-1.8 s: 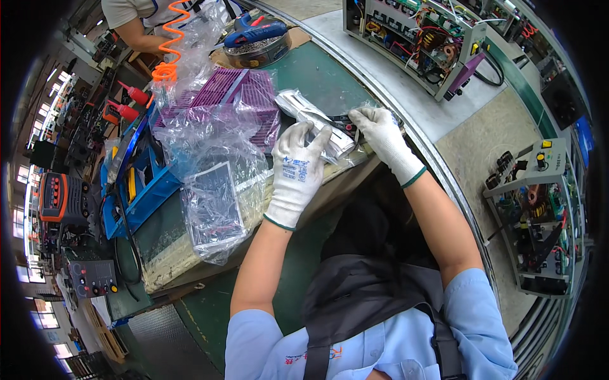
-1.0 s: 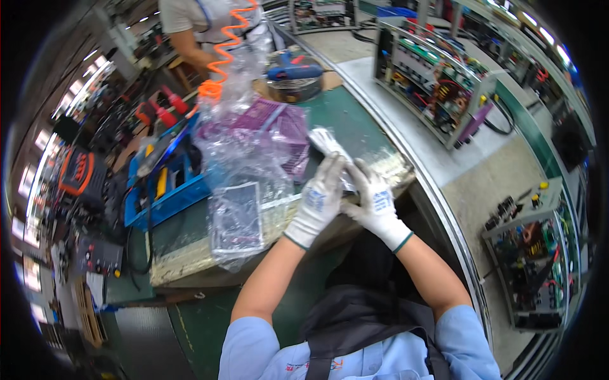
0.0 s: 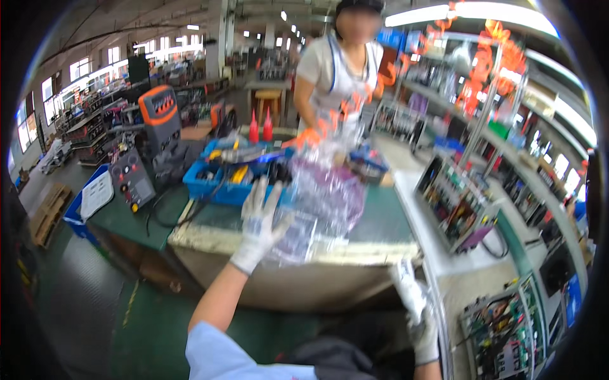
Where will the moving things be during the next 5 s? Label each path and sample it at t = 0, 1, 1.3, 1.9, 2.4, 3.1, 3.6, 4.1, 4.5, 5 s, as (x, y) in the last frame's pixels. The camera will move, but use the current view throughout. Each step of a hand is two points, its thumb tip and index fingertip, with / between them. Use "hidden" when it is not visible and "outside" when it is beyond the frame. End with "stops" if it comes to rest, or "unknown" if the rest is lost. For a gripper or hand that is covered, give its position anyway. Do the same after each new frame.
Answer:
clear plastic bag of white printed labels: (409, 289) (390, 221) (392, 224) (391, 222) (391, 216) (385, 221) (382, 226) (391, 238) (389, 234) (389, 231)
left hand: (292, 221)/(281, 190) (267, 227)/(266, 219) (267, 228)/(267, 220) (268, 229)/(267, 224) (258, 228)/(259, 222) (250, 226)/(250, 218) (363, 232)/(379, 207) (369, 241)/(373, 226) (371, 231)/(373, 223) (373, 233)/(373, 220)
right hand: (428, 308)/(420, 301) (408, 232)/(406, 229) (407, 237)/(406, 234) (405, 238)/(406, 235) (413, 228)/(408, 226) (410, 230)/(401, 231) (408, 230)/(399, 229) (425, 230)/(406, 227) (424, 226)/(407, 225) (411, 231)/(408, 225)

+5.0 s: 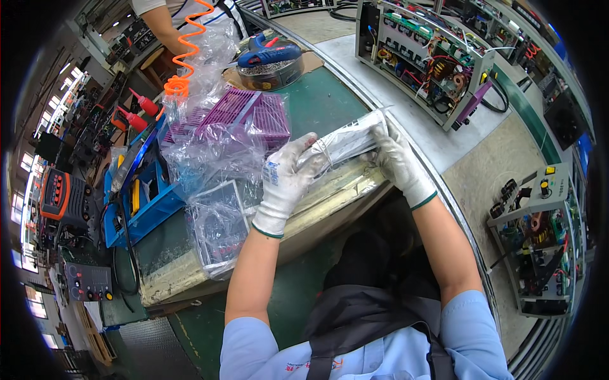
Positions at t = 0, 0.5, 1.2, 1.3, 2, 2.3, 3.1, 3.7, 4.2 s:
left hand: (321, 159)/(312, 139) (319, 159)/(314, 140) (317, 163)/(314, 137) (316, 163)/(306, 126) (312, 163)/(307, 131) stops
right hand: (379, 128)/(369, 116) (377, 139)/(368, 115) (375, 136)/(366, 119) (374, 140)/(367, 120) (378, 150)/(369, 127) stops

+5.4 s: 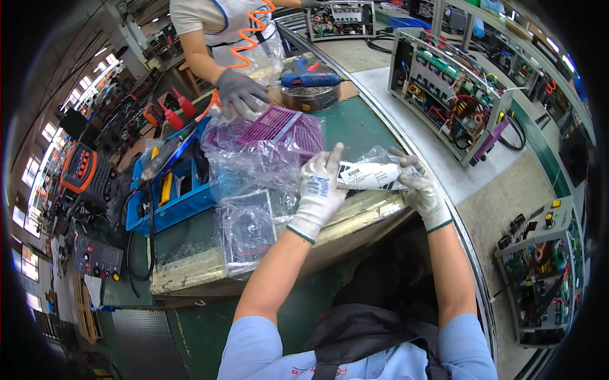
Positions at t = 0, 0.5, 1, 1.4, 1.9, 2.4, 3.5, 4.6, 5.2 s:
clear plastic bag of white printed labels: (371, 175) (368, 169) (371, 168) (328, 132) (390, 169) (398, 157) (399, 139) (398, 149) (397, 148)
left hand: (342, 185)/(338, 145) (341, 179)/(327, 141) (344, 184)/(336, 158) (338, 180)/(335, 154) (357, 190)/(355, 166) (365, 193)/(361, 162) (366, 181)/(363, 150) (370, 187)/(363, 156) (372, 190)/(364, 157)
right hand: (402, 179)/(402, 162) (403, 172)/(398, 143) (396, 168)/(395, 148) (389, 168)/(396, 143) (381, 186)/(382, 164) (386, 169)/(385, 156) (380, 152)/(385, 136) (379, 165)/(381, 157) (377, 164)/(380, 155)

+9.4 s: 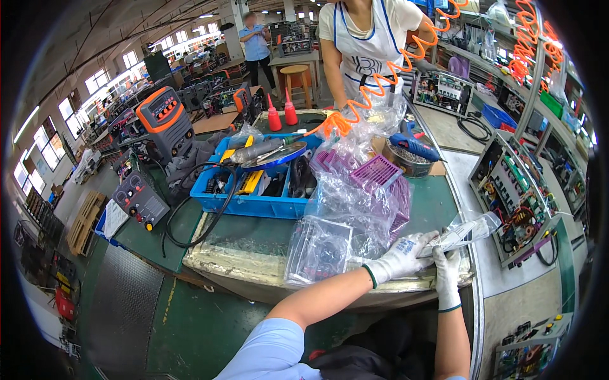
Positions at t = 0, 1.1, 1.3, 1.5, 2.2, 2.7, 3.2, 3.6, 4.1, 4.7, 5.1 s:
clear plastic bag of white printed labels: (462, 234) (462, 233) (461, 233) (462, 233) (462, 233) (460, 235) (460, 235) (460, 234) (454, 238) (449, 240) (449, 240)
left hand: (432, 261)/(435, 231) (430, 260)/(434, 231) (429, 260)/(433, 231) (430, 260)/(434, 231) (429, 259)/(433, 232) (428, 260)/(433, 232) (429, 261)/(433, 231) (430, 263)/(432, 231) (421, 261)/(425, 220) (414, 244)/(428, 213) (413, 244)/(428, 213)
right hand: (434, 247)/(445, 230) (433, 247)/(446, 230) (432, 247)/(445, 230) (433, 248)/(446, 230) (432, 248)/(446, 230) (430, 248)/(444, 230) (431, 247)/(443, 230) (431, 247)/(442, 230) (426, 251)/(438, 230) stops

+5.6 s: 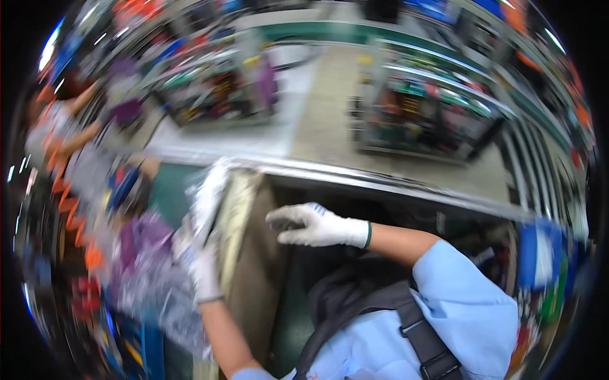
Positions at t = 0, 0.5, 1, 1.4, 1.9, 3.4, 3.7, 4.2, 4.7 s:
black sleeved wire with white connector: hidden (397, 140) (404, 152) (406, 143) (406, 138) (375, 113) (370, 111) (375, 114) hidden
left hand: (216, 234)/(187, 216) (213, 212)/(196, 201) (409, 158)/(405, 162) (413, 153)/(409, 153) (418, 178)/(415, 174) (398, 128)/(394, 123) (401, 127)/(397, 123) (403, 128)/(401, 123) (403, 131)/(394, 135)
right hand: (285, 238)/(274, 217) (500, 183)/(500, 173) (413, 189)/(411, 172) (409, 188)/(408, 181) (416, 184)/(417, 173) (488, 123)/(487, 103) (506, 137)/(502, 125) (504, 143)/(500, 132) (498, 146)/(492, 135)

